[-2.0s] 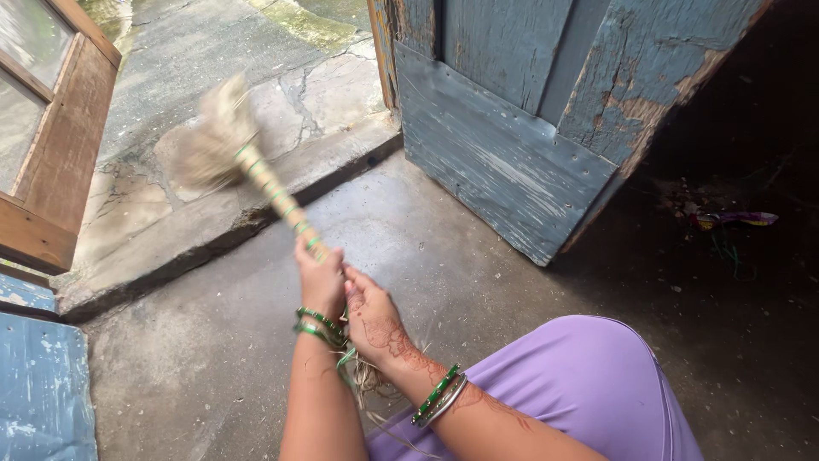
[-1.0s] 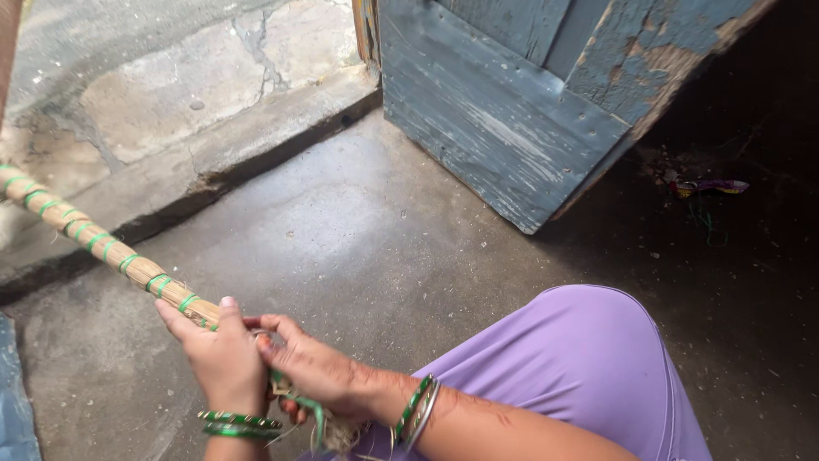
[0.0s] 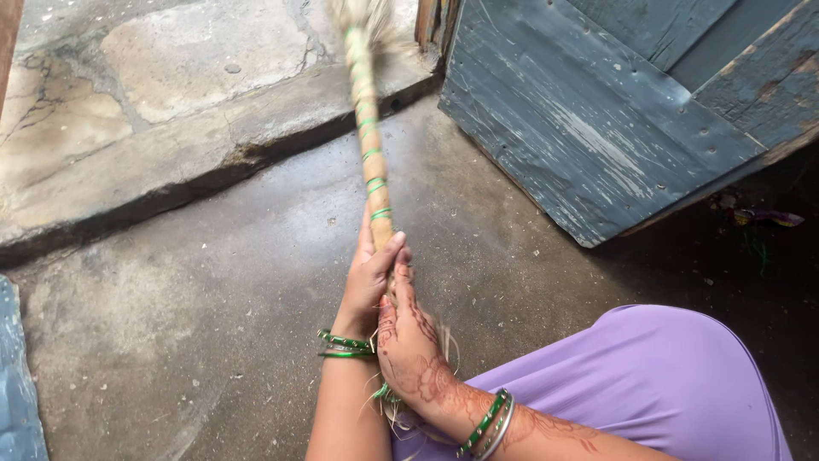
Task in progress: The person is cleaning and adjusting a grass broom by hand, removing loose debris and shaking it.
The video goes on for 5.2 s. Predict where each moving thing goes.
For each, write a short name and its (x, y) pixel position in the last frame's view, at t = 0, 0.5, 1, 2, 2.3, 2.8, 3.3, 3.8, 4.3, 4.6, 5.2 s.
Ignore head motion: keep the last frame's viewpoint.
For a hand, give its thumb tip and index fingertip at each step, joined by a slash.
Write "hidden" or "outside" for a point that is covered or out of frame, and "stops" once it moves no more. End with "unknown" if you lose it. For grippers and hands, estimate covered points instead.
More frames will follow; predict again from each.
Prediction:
grass broom with green binding: (372, 160) (222, 193) (284, 188) (337, 174) (274, 182) (271, 208) (363, 169) (371, 232) (186, 389) (168, 385) (286, 177)
left hand: (401, 238)/(373, 201) (319, 246)/(244, 233) (350, 258)/(293, 229) (369, 242)/(336, 214) (341, 249)/(284, 234) (339, 266)/(277, 247) (397, 248)/(360, 201) (396, 303)/(378, 265) (308, 425)/(223, 397) (314, 428)/(200, 411) (364, 225)/(293, 189)
right hand: (388, 300)/(408, 255) (351, 300)/(331, 270) (365, 303)/(357, 279) (376, 298)/(379, 251) (374, 299)/(351, 268) (361, 305)/(342, 280) (376, 332)/(420, 271) (375, 375)/(403, 317) outside/(318, 436) (346, 446)/outside (390, 237)/(385, 263)

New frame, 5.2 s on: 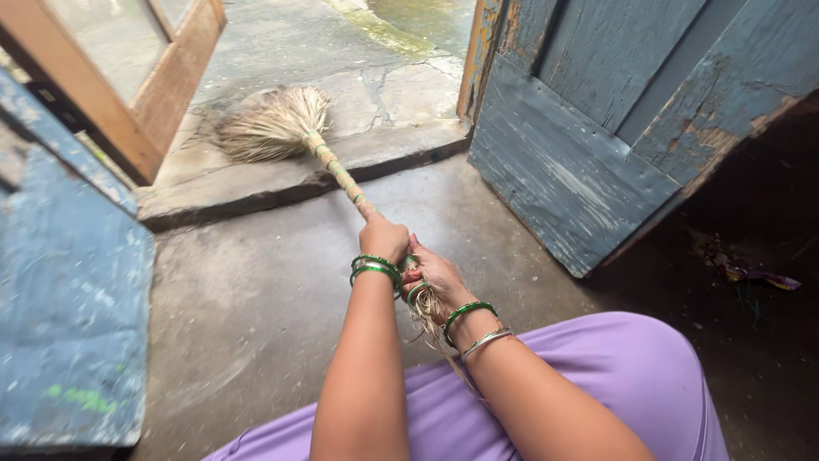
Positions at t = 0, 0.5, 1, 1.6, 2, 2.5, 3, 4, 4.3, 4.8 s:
grass broom with green binding: (352, 191) (444, 151) (391, 237) (308, 169) (267, 150) (315, 224) (397, 150) (358, 270) (406, 293) (297, 262)
left hand: (398, 231)/(354, 203) (449, 195)/(440, 171) (375, 252)/(392, 269) (303, 182)/(308, 186) (295, 172)/(276, 166) (402, 241)/(344, 238) (440, 172)/(402, 167) (398, 313)/(374, 280) (402, 354)/(400, 308) (358, 318)/(315, 283)
right hand: (415, 236)/(409, 255) (428, 234)/(457, 203) (361, 319)/(393, 273) (299, 188)/(284, 204) (295, 171)/(275, 213) (407, 242)/(418, 269) (443, 172)/(436, 177) (396, 395)/(407, 321) (358, 457)/(416, 364) (366, 396)/(362, 323)

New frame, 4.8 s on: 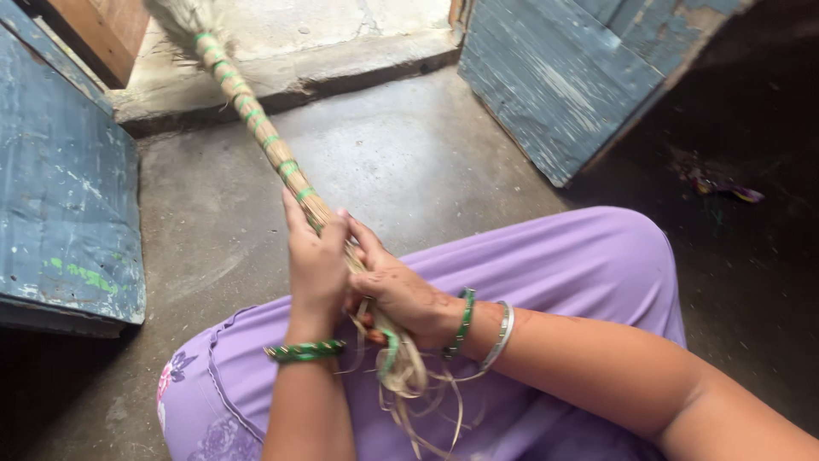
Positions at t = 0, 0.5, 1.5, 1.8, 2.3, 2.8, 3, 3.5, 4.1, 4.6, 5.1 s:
grass broom with green binding: (278, 154) (321, 97) (290, 80) (313, 85) (399, 53) (343, 76) (310, 67) (307, 91) (373, 65) (346, 84) (275, 88)
left hand: (345, 213)/(299, 180) (369, 149)/(325, 123) (359, 128)/(310, 113) (373, 130)/(325, 111) (395, 120)/(387, 93) (371, 126)/(346, 110) (356, 122)/(318, 105) (359, 141)/(314, 118) (391, 128)/(369, 94) (375, 128)/(352, 111) (341, 119)/(284, 104)
right hand: (355, 284)/(350, 221) (364, 197)/(367, 150) (374, 175)/(368, 135) (382, 175)/(380, 143) (362, 181)/(403, 126) (368, 182)/(379, 141) (367, 176)/(361, 134) (374, 181)/(362, 145) (365, 188)/(400, 136) (371, 184)/(381, 135) (373, 161)/(343, 134)

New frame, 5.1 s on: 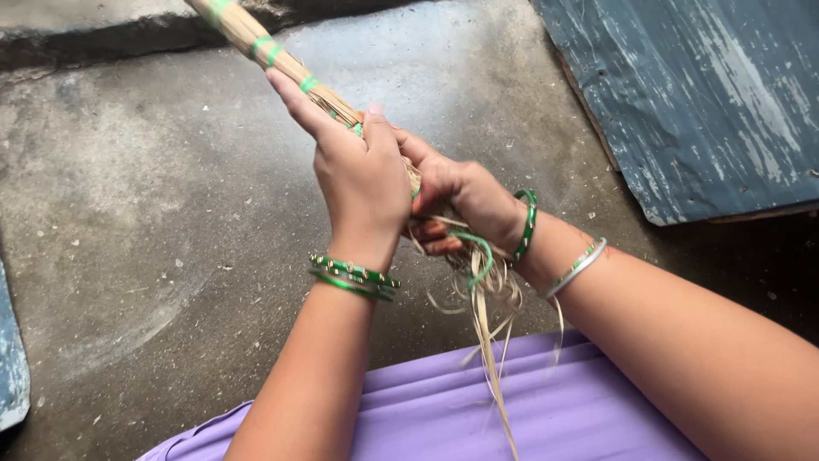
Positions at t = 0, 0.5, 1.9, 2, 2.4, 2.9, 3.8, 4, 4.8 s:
grass broom with green binding: (246, 32) (328, 42) (407, 48) (387, 46) (334, 50) (396, 45) (371, 43) (304, 43) (425, 51)
left hand: (370, 107)/(264, 65) (397, 110)/(309, 49) (428, 117)/(406, 81) (424, 105)/(387, 67) (403, 111)/(313, 56) (442, 132)/(386, 66) (416, 113)/(364, 60) (386, 103)/(313, 69) (463, 140)/(415, 74)
right hand: (420, 203)/(369, 130) (423, 192)/(386, 117) (426, 165)/(427, 126) (429, 156)/(419, 121) (432, 150)/(387, 170) (453, 175)/(434, 143) (423, 148)/(408, 112) (404, 146)/(370, 116) (417, 202)/(466, 141)

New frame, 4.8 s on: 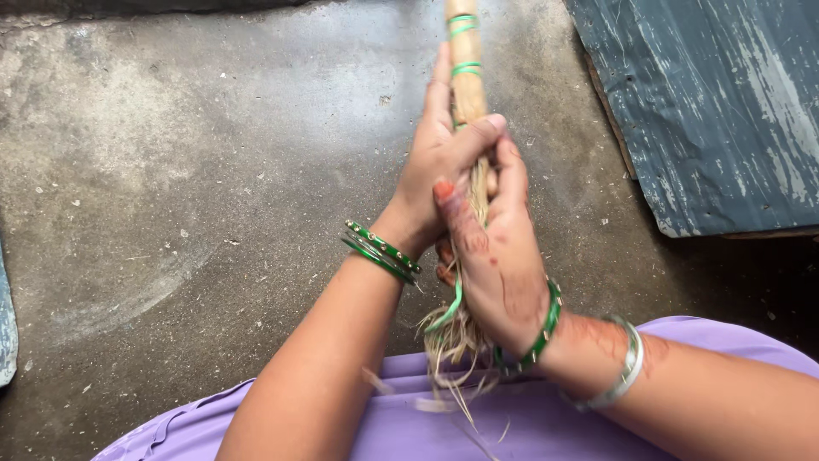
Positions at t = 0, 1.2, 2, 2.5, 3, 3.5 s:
grass broom with green binding: (462, 18) outside (554, 7) outside (282, 3) outside
left hand: (492, 122)/(442, 45) (412, 115)/(301, 38) (555, 158)/(513, 21) (462, 115)/(411, 33) (420, 93)/(308, 44) (453, 116)/(370, 31)
right hand: (443, 187)/(495, 123) (437, 133)/(395, 146) (479, 257)/(566, 151) (435, 215)/(463, 121) (470, 200)/(407, 102) (453, 181)/(452, 115)

